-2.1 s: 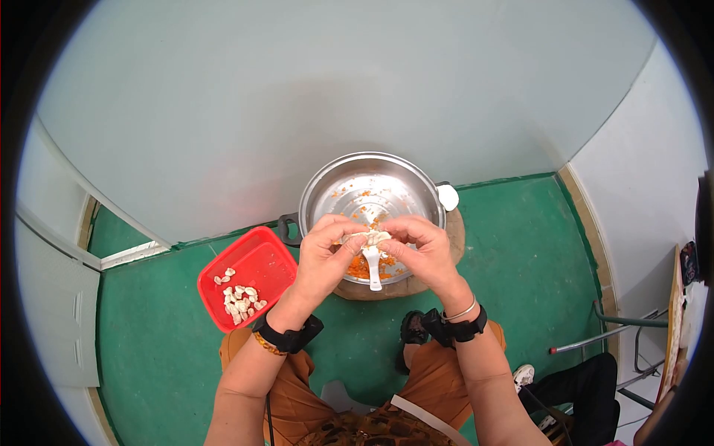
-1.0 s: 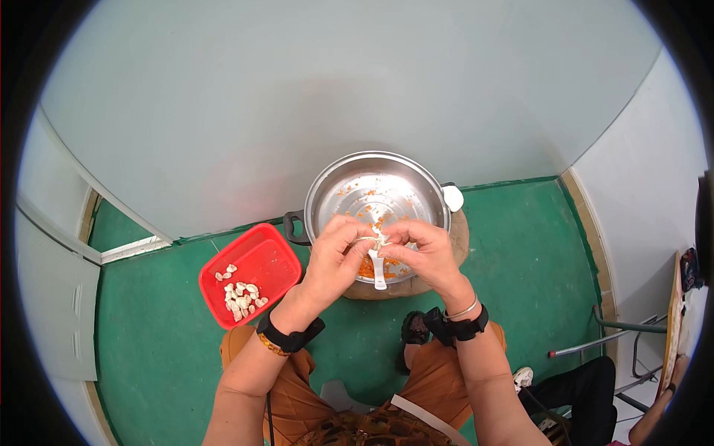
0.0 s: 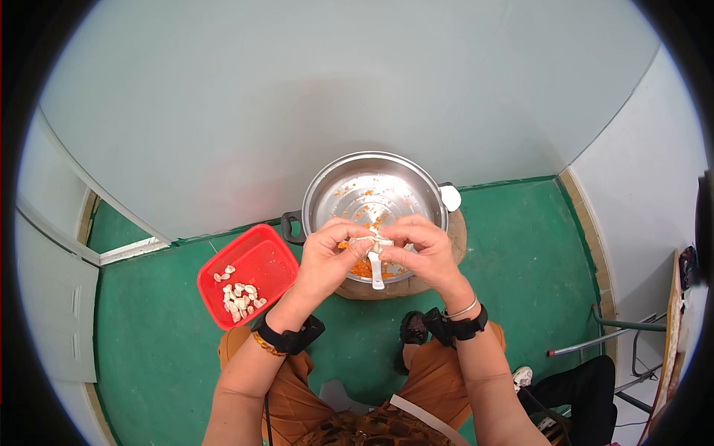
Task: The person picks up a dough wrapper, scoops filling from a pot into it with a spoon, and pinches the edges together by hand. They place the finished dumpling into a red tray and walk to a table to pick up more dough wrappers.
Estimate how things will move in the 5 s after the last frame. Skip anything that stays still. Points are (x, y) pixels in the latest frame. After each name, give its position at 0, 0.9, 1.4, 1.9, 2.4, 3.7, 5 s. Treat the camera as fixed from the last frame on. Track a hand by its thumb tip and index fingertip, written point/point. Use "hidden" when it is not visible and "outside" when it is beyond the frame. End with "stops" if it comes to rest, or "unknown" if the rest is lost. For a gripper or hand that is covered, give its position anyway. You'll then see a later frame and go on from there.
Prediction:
left hand: (370, 243)/(373, 235) (370, 244)/(371, 237) (372, 249)/(372, 224) (365, 249)/(372, 221) (369, 256)/(374, 209) (366, 250)/(342, 202) (375, 248)/(379, 229)
right hand: (384, 253)/(383, 238) (383, 252)/(381, 234) (388, 246)/(388, 241) (388, 248)/(386, 238) (385, 252)/(383, 245) (396, 234)/(391, 229) (403, 226)/(397, 213)

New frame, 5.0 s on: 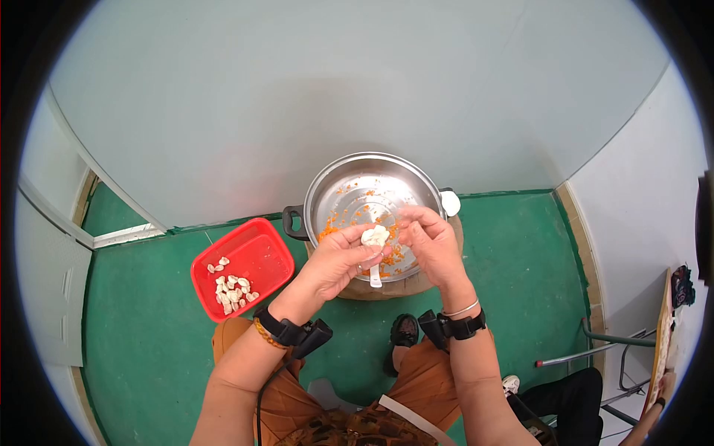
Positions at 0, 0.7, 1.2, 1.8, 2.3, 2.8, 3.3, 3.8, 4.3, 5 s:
white dumpling: (375, 236) (349, 311) (243, 298) (210, 284) (213, 282) hidden hidden hidden hidden hidden
round dough wrapper: (450, 203) (450, 203) (450, 203) (450, 203) (450, 203) (450, 203) (450, 203) (408, 211) (374, 232) (378, 229)
left hand: (376, 245)/(380, 228) (346, 330)/(355, 318) (249, 297)/(246, 296) (214, 280)/(211, 283) (239, 299)/(235, 300) (223, 233)/(212, 225) (290, 227)/(275, 201) (354, 218)/(365, 209) (376, 225)/(379, 222) (372, 219)/(379, 214)
right hand: (405, 226)/(400, 213) (401, 240)/(400, 236) (395, 255)/(393, 252) (414, 275)/(413, 271) (415, 262)/(414, 260) (468, 199)/(470, 198) (458, 207)/(462, 203) (427, 210)/(421, 208) (381, 228)/(380, 216) (388, 224)/(386, 219)

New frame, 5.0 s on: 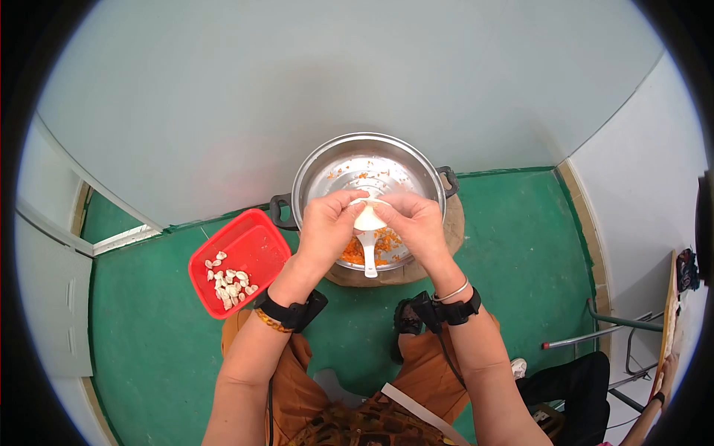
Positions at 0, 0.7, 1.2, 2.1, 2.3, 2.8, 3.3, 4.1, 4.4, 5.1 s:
round dough wrapper: (369, 214) (374, 214) (372, 214) (370, 212) (371, 210) (368, 216) (372, 214) (373, 215) (375, 212) (360, 203)
left hand: (362, 204)/(370, 198) (372, 216)/(362, 186) (363, 214)/(354, 182) (360, 215)/(356, 194) (366, 215)/(360, 190) (371, 219)/(361, 190) (364, 212)/(355, 181) (369, 215)/(355, 179) (366, 209)/(355, 183) (352, 199)/(359, 186)
right hand: (380, 208)/(378, 203) (374, 204)/(373, 193) (378, 204)/(375, 196) (381, 201)/(376, 193) (382, 200)/(378, 191) (373, 211)/(368, 202) (376, 206)/(373, 198) (371, 210)/(368, 199) (378, 201)/(374, 193) (371, 210)/(371, 187)

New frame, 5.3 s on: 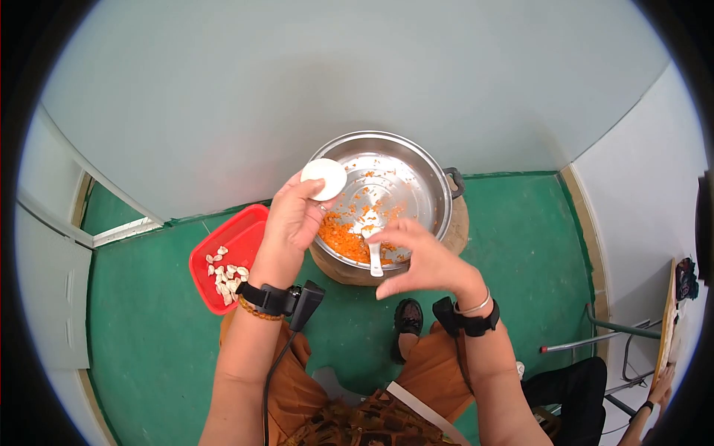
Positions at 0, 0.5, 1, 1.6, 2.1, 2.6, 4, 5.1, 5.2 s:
round dough wrapper: (324, 180) (312, 180) (303, 181) (305, 184) (305, 187) (318, 195) (342, 201) (321, 191) (319, 191)
white plastic spoon: (374, 249) (373, 247) (403, 225) (385, 240) (374, 230) (385, 219) (395, 190) (373, 241) (373, 237)
left hand: (320, 179)/(325, 164) (304, 168)/(308, 163) (296, 170)/(301, 165) (297, 172)/(301, 166) (298, 175)/(302, 170) (305, 185)/(316, 178) (328, 192)/(343, 185) (303, 181)/(318, 175) (303, 181)/(318, 175)
right hand: (381, 292)/(370, 241) (378, 271)/(379, 255) (415, 232)/(417, 226) (389, 235)/(389, 237) (386, 213)/(379, 224) (424, 197)/(409, 205) (433, 209)/(424, 201) (386, 236)/(382, 234) (392, 230)/(387, 232)

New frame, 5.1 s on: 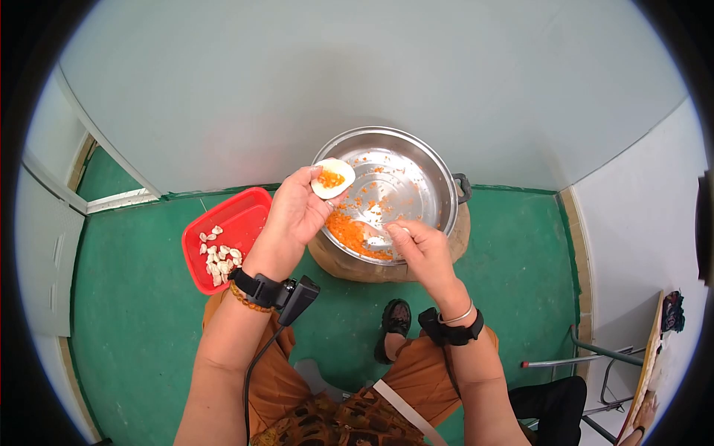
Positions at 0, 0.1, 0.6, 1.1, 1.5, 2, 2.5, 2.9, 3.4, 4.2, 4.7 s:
round dough wrapper: (332, 178) (331, 178) (335, 183) (358, 200) (359, 199) (358, 199) (362, 195) (364, 196) (363, 195) (362, 196) (345, 183)
white plastic spoon: (379, 234) (379, 231) (391, 219) (387, 197) (389, 196) (390, 196) (388, 195) (395, 192) (391, 193) (399, 192) (396, 231)
left hand: (317, 166)/(331, 162) (317, 166)/(331, 162) (319, 170)/(335, 166) (346, 186)/(361, 183) (346, 185)/(360, 182) (346, 185)/(360, 180) (382, 195)/(374, 179) (374, 194)/(372, 180) (372, 186)/(373, 177) (359, 184)/(368, 178) (334, 173)/(351, 165)
right hand: (394, 230)/(389, 229) (400, 225)/(393, 227) (436, 205)/(420, 210) (415, 232)/(413, 221) (412, 234)/(413, 223) (414, 232)/(415, 222) (408, 234)/(410, 221) (418, 228)/(421, 217) (412, 229)/(414, 217) (422, 224)/(426, 213) (405, 240)/(407, 236)

